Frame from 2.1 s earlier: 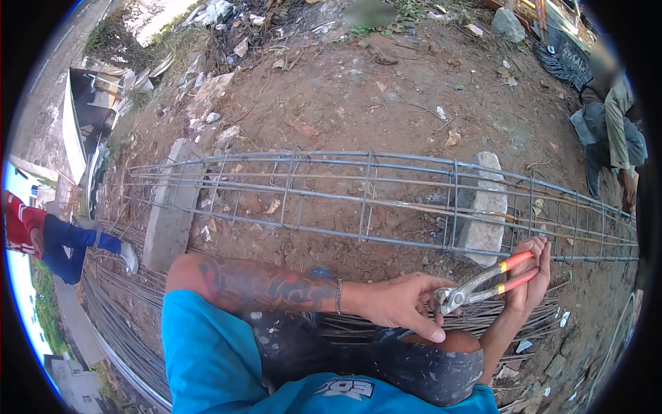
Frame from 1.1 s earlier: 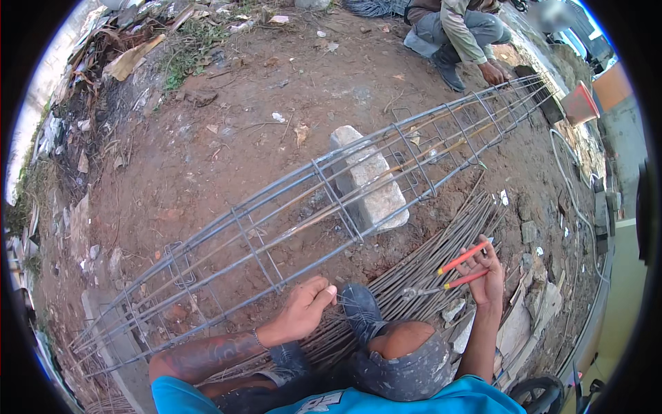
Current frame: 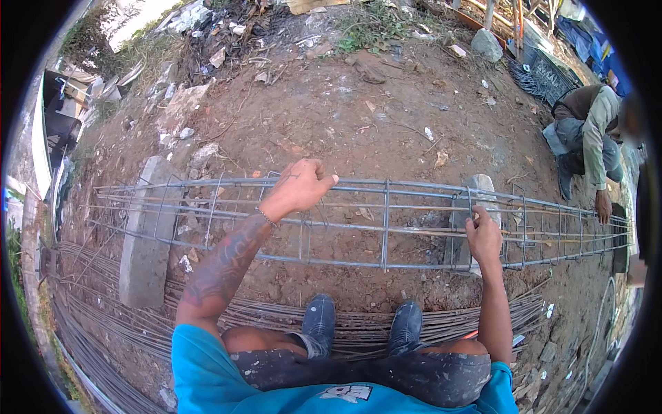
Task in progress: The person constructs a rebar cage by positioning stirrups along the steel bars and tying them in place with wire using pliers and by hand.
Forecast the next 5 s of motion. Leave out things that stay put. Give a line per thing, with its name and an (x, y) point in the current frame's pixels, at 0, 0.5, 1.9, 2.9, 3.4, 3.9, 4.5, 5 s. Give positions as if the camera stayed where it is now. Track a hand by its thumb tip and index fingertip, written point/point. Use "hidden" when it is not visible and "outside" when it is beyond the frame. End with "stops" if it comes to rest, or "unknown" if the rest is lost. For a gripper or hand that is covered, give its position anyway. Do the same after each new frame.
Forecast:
long steel rebar cage: (385, 223) (387, 222) (392, 216) (380, 221) (382, 213) (373, 207) stops
left hand: (333, 178)/(314, 185) (368, 195)/(356, 181) (360, 214)/(347, 205) (355, 222)/(344, 217) (380, 203)/(373, 204) (375, 211)/(367, 205) (370, 193)/(365, 188) (374, 214)/(368, 204)
right hand: (469, 223)/(476, 208) (388, 218)/(413, 185) (414, 213)/(414, 210) (418, 227)/(425, 223) (433, 223)/(439, 220) (427, 220)/(435, 216) (434, 214)/(441, 209) (426, 222)/(435, 217)

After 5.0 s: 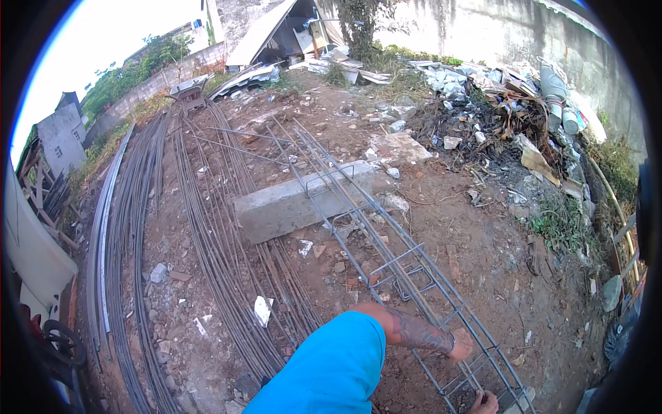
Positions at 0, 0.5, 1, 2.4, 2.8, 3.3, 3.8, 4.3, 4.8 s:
long steel rebar cage: (463, 354) (462, 354) (465, 354) (465, 371) (468, 369) (463, 372) (465, 370) (473, 368) (473, 368)
thin tie wire: hidden hidden hidden hidden hidden hidden hidden (470, 388) (477, 407)
left hand: (453, 357)/(457, 348) (452, 354)/(454, 346) (454, 357)/(457, 348) (464, 330)/(458, 329) (462, 329)/(466, 316) (469, 335)/(461, 330) (487, 342)/(480, 346) (481, 388)/(479, 384) (482, 404)/(477, 404)
right hand: (483, 389)/(488, 391) (482, 389)/(487, 391) (482, 389)/(488, 391) (485, 385)/(499, 380) (498, 370)/(510, 364) (479, 381)/(476, 389) (480, 384)/(481, 386) (462, 393)/(467, 387) (477, 410)/(474, 408)

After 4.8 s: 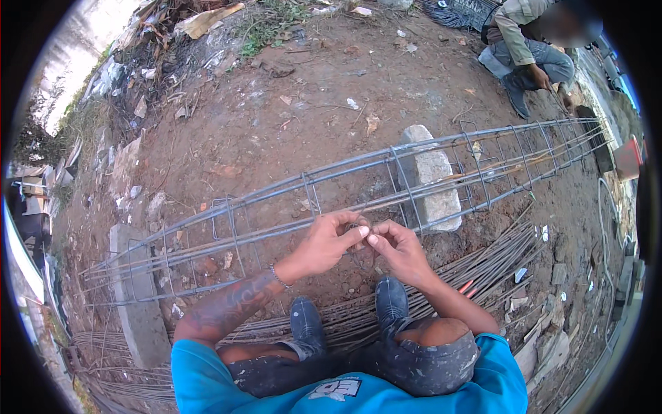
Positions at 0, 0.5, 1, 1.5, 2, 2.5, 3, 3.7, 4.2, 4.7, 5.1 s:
long steel rebar cage: (316, 205) (316, 205) (316, 205) (316, 205) (316, 205) (316, 218) (315, 219) (329, 210) (329, 208) (325, 204) (318, 204)
left hand: (365, 229)/(365, 228) (367, 224)/(374, 221) (376, 242)/(371, 228) (385, 287)/(379, 306) (298, 219)/(288, 221) (302, 228)/(302, 224) (305, 247)/(304, 241) (329, 241)/(323, 237) (348, 237)/(339, 233) (335, 228)/(323, 228) (322, 237)/(316, 235)
right hand: (371, 237)/(368, 237) (379, 236)/(380, 236) (390, 226)/(387, 219) (443, 245)/(433, 247) (537, 229)/(527, 235) (478, 241)/(471, 245) unknown

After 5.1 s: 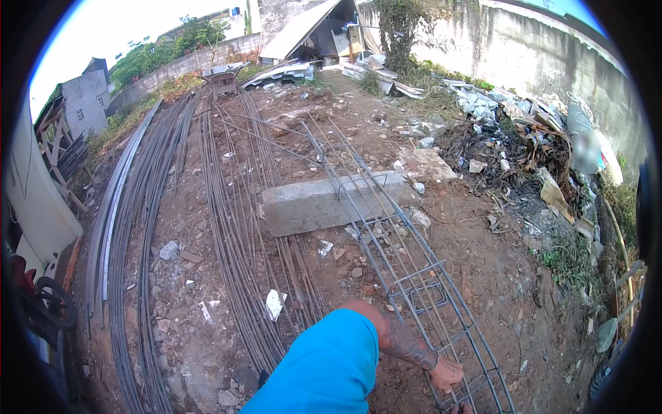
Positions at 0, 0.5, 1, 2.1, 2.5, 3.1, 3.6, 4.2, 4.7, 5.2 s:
left hand: (443, 390)/(441, 384) (446, 390)/(444, 381) (441, 375)/(438, 366) (437, 375)/(435, 359) (436, 376)/(432, 359) (434, 377)/(433, 361) (434, 377)/(432, 362) (431, 383)/(429, 369) (437, 391)/(437, 380) (429, 383)/(431, 372)
right hand: (458, 406)/(461, 404) (459, 403)/(463, 402) (457, 413)/(461, 413) (456, 412)/outside (454, 413)/outside (453, 413)/outside outside outside outside outside

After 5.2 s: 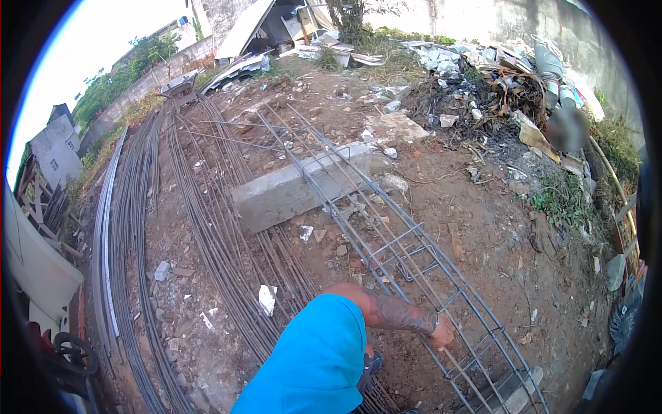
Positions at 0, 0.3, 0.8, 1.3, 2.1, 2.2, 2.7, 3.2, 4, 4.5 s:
long steel rebar cage: (474, 350) (476, 350) (461, 348) (477, 344) (474, 353) (474, 352) (465, 348) (492, 378) (498, 387) (500, 392)
left hand: (437, 350)/(436, 338) (439, 348)/(436, 336) (428, 350)/(428, 339) (434, 349)/(437, 345) (444, 362)/(446, 356) (449, 367)/(450, 361) (451, 363)/(444, 359) (443, 353)/(438, 346) (438, 354)/(422, 346) (453, 381)/(446, 369)
right hand: outside outside (531, 410)/(533, 409) (493, 352)/(497, 343) (505, 362)/(508, 337) (517, 368)/(507, 356) outside (484, 413)/outside outside outside

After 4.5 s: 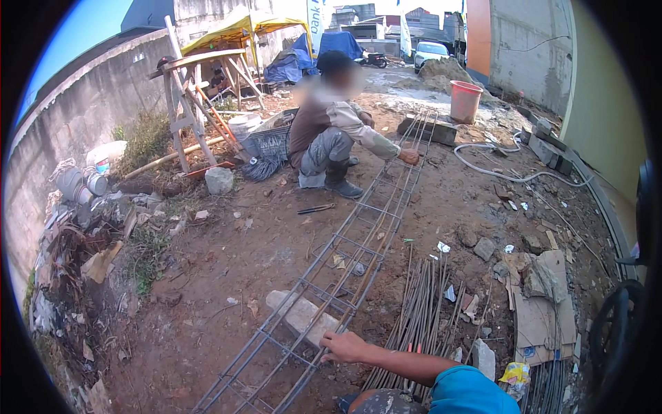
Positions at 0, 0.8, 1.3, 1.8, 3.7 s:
long steel rebar cage: (287, 350) (282, 352) (259, 380) (253, 395) (250, 400)
right hand: (321, 358)/(326, 346) (320, 347)/(315, 332) (329, 349)/(332, 340) (330, 355)/(334, 344) (333, 359)/(335, 347)

